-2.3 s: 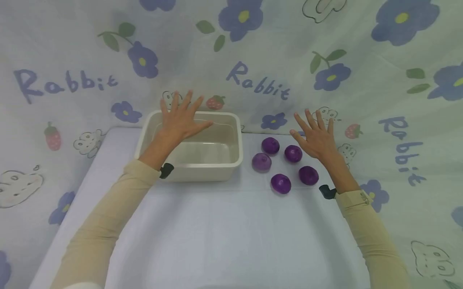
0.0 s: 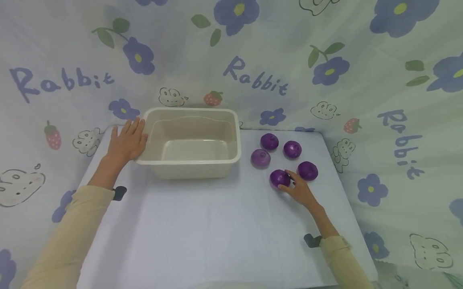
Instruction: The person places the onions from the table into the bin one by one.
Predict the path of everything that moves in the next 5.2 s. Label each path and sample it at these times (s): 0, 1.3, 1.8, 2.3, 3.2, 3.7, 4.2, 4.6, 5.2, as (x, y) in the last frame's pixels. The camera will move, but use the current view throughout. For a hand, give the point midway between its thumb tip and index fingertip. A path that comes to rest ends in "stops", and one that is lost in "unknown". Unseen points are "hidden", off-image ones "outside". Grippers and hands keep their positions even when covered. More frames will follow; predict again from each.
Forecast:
dark purple onion: (280, 179) (278, 167) (268, 141) (246, 120) (196, 101) (180, 113) (170, 122) (169, 125) (168, 140)
right hand: (276, 179) (275, 167) (266, 141) (244, 119) (192, 100) (174, 111) (164, 121) (161, 124) (161, 139)

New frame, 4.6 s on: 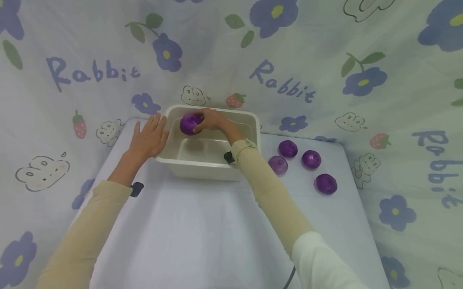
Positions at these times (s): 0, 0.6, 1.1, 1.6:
dark purple onion: (191, 124) (189, 139) (192, 142) (189, 143)
right hand: (183, 122) (181, 137) (184, 141) (182, 141)

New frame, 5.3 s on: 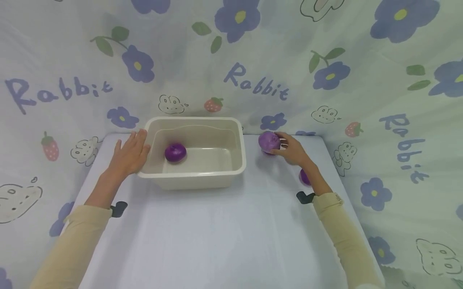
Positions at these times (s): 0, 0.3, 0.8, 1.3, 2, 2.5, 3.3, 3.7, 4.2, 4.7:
light purple onion: (269, 142) (262, 129) (225, 123) (199, 122) (179, 143) (173, 152) (171, 160) (168, 161) (166, 163) (175, 169)
right hand: (265, 142) (258, 130) (222, 122) (195, 120) (173, 140) (166, 151) (165, 159) (162, 161) stops

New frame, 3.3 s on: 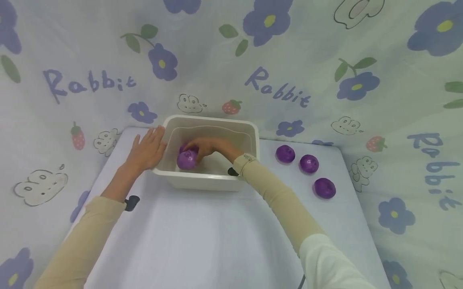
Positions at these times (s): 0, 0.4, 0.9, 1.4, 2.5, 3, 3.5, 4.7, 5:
light purple onion: (187, 160) (184, 161) (182, 162) (189, 169) stops
right hand: (180, 158) (177, 160) (176, 160) (176, 162) (213, 129) (259, 136) (295, 160) (319, 185) (322, 186)

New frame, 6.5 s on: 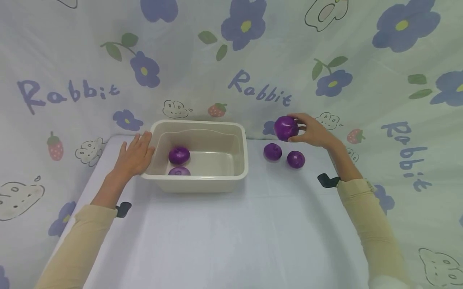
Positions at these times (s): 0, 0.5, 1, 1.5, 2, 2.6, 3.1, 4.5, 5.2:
dark purple onion: (286, 128) (264, 114) (237, 105) (210, 109) (190, 126) (193, 143) (193, 151) (196, 156) (199, 157)
right hand: (281, 129) (259, 113) (233, 104) (205, 107) (185, 125) (186, 144) (188, 151) (190, 154) (194, 140)

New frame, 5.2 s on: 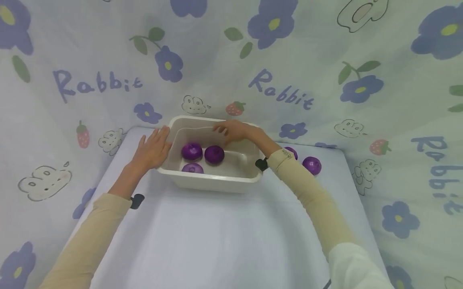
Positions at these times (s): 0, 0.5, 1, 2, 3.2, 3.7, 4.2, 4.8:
dark purple onion: (291, 153) (291, 153) (291, 153) (288, 156) (280, 130) (252, 123) (221, 128) (215, 141)
right hand: (211, 138) (247, 128) (276, 142) (284, 154) (274, 128) (245, 120) (215, 125) (208, 138)

